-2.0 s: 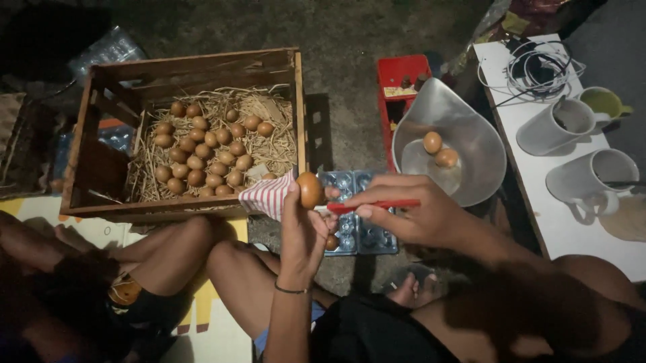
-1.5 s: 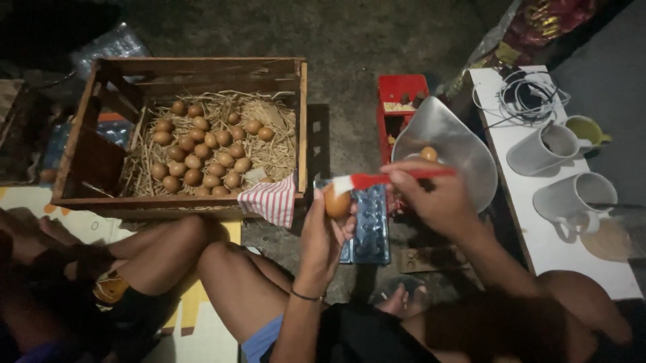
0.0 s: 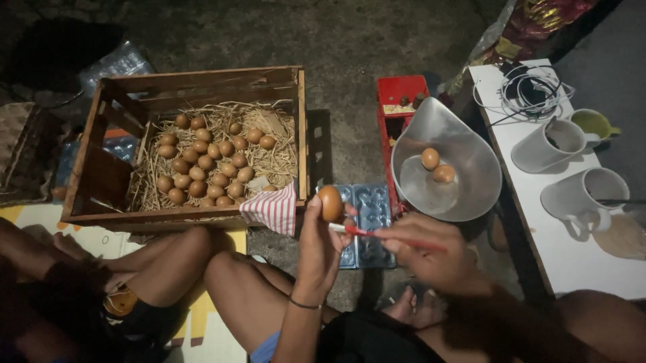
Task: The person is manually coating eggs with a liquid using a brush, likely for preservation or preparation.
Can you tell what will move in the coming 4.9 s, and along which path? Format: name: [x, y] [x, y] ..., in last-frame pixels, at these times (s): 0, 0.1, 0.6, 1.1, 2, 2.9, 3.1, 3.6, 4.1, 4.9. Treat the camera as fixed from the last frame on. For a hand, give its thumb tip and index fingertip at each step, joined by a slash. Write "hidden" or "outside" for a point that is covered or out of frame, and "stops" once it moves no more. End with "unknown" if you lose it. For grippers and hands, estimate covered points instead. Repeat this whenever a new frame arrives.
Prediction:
brown egg: [330, 203] [333, 206] [326, 202] [335, 206] [336, 205] [337, 212] [339, 212] [331, 205] [336, 207] [336, 210]
red brush with white bristles: [387, 238] [389, 229] [373, 241] [399, 217] [398, 219] [397, 212] [392, 211] [384, 231] [399, 213] [397, 217]
right hand: [389, 249]/[376, 233] [393, 240]/[380, 225] [377, 259]/[364, 241] [396, 222]/[386, 210] [396, 222]/[386, 210] [406, 217]/[393, 209] [403, 228]/[390, 214] [385, 236]/[373, 229] [400, 224]/[390, 209] [398, 223]/[387, 212]

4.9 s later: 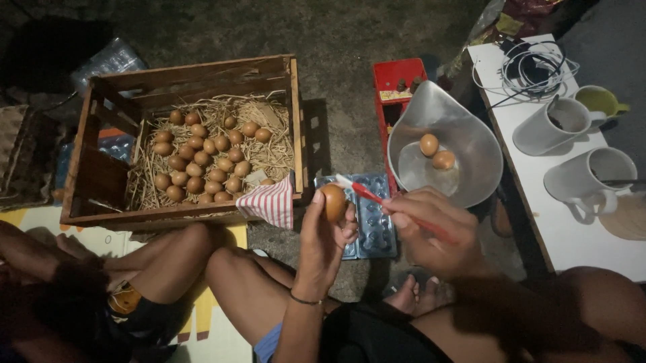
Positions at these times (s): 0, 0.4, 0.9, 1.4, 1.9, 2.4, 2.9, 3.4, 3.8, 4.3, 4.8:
red brush with white bristles: [395, 209] [383, 236] [384, 220] [395, 211] [383, 226] [371, 231] [389, 209] [369, 233] [385, 213] [364, 242] [385, 207]
left hand: [313, 191]/[342, 187] [302, 187]/[330, 184] [314, 189]/[335, 180] [300, 189]/[335, 188] [306, 191]/[333, 180] [305, 188]/[335, 184] [301, 189]/[335, 190] [299, 189]/[327, 180] [307, 191]/[340, 184] [301, 190]/[325, 176] [305, 192]/[326, 181]
right hand: [395, 215]/[384, 204] [382, 240]/[367, 235] [386, 232]/[372, 223] [394, 218]/[381, 210] [389, 231]/[370, 221] [374, 248]/[359, 236] [393, 212]/[377, 206] [371, 249]/[360, 238] [384, 213]/[376, 208] [365, 254]/[360, 248] [391, 215]/[378, 200]

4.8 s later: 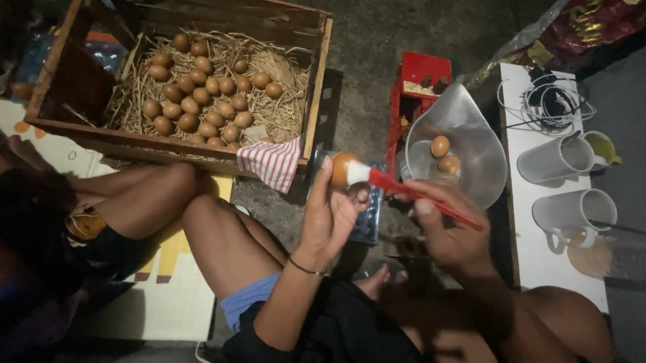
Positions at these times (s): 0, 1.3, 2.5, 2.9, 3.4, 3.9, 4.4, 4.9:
brown egg: [345, 170] [336, 167] [331, 173] [342, 179] [331, 173] [359, 187] [351, 179] [347, 180]
red brush with white bristles: [413, 195] [400, 219] [403, 206] [428, 188] [392, 223] [440, 186] [404, 230] [411, 220]
left hand: [323, 160]/[345, 154] [314, 164]/[332, 154] [307, 162]/[332, 150] [317, 161]/[344, 154] [299, 160]/[332, 149] [337, 170]/[365, 163] [335, 167]/[355, 161] [321, 165]/[351, 157]
right hand: [419, 203]/[406, 186] [403, 228]/[392, 217] [403, 209]/[392, 198] [428, 190]/[415, 178] [398, 237]/[380, 218] [437, 186]/[430, 171] [398, 235]/[390, 237] [411, 220]/[397, 210]

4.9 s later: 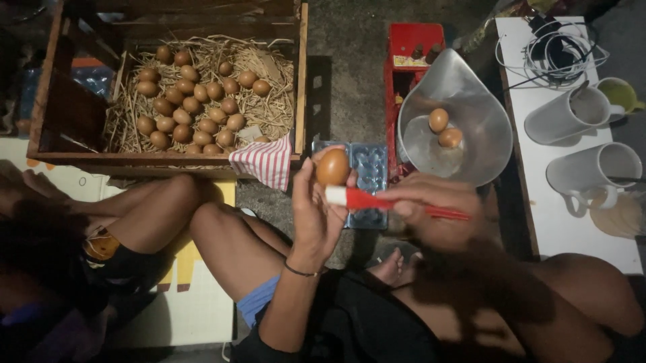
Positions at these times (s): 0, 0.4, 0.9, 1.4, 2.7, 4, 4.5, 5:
brown egg: [333, 169] [337, 169] [337, 171] [336, 167] [335, 169] [339, 169] [343, 169] [348, 170]
red brush with white bristles: [397, 205] [413, 186] [402, 195] [403, 180] [415, 175] [427, 170] [425, 176] [419, 181]
left hand: [303, 157]/[335, 145] [317, 162]/[348, 147] [312, 159]/[344, 144] [315, 161]/[343, 148] [314, 162]/[339, 145] [314, 159]/[339, 147] [319, 161]/[341, 146] [338, 172]/[342, 150]
right hand: [396, 205]/[382, 195] [418, 176]/[401, 178] [401, 187]/[385, 186] [405, 172]/[390, 165] [417, 165]/[396, 160] [419, 164]/[408, 153] [421, 174]/[406, 166] [415, 182]/[399, 174]

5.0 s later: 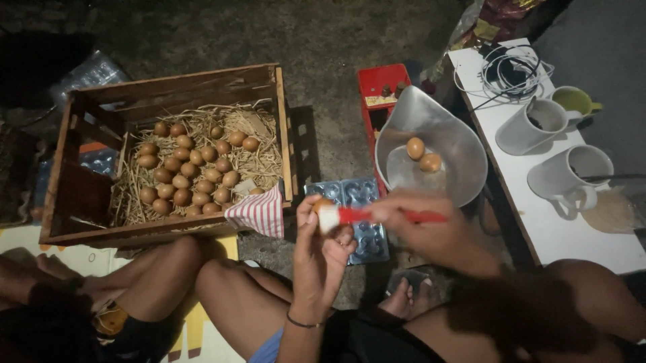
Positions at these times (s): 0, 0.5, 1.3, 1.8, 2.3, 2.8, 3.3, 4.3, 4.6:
brown egg: [324, 214] [334, 219] [333, 220] [324, 220] [327, 219] [321, 214] [318, 202] [296, 198] [287, 198]
red brush with white bristles: [383, 216] [381, 229] [402, 195] [412, 196] [400, 196] [372, 241] [373, 225] [359, 241] [364, 226]
left hand: [315, 217]/[317, 197] [315, 219]/[337, 200] [317, 217]/[337, 196] [302, 210]/[326, 195] [311, 211]/[332, 194] [305, 211]/[319, 187] [306, 203]/[323, 187] [280, 198]/[298, 177] [266, 199]/[287, 173]
right hand: [379, 217]/[365, 212] [379, 228]/[370, 226] [398, 198]/[387, 191] [410, 200]/[397, 191] [397, 208]/[384, 188] [372, 250]/[352, 242] [375, 239]/[360, 232] [369, 255]/[350, 239] [380, 238]/[367, 219]

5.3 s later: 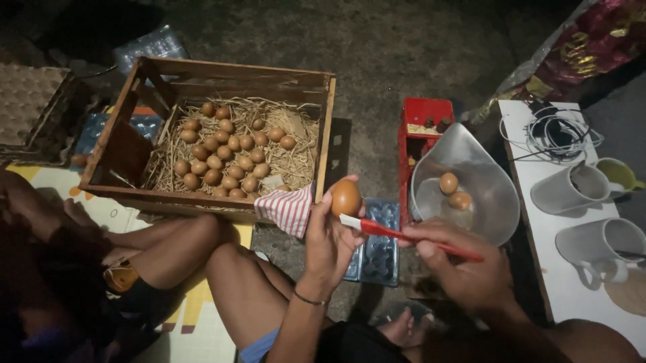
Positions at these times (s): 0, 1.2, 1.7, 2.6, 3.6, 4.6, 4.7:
brown egg: [345, 199] [354, 207] [362, 213] [362, 203] [352, 199] [335, 204] [336, 205]
red brush with white bristles: [410, 238] [419, 224] [451, 202] [435, 222] [403, 244] [387, 257] [391, 254]
left hand: [329, 197]/[353, 177] [338, 196]/[362, 186] [349, 200]/[375, 191] [344, 194]/[364, 177] [341, 198]/[352, 182] [316, 196]/[341, 181] [320, 199]/[341, 181]
right hand: [423, 252]/[406, 236] [423, 245]/[410, 220] [460, 210]/[449, 197] [440, 238]/[423, 222] [405, 265]/[393, 249] [393, 276]/[381, 264] [396, 269]/[385, 255]

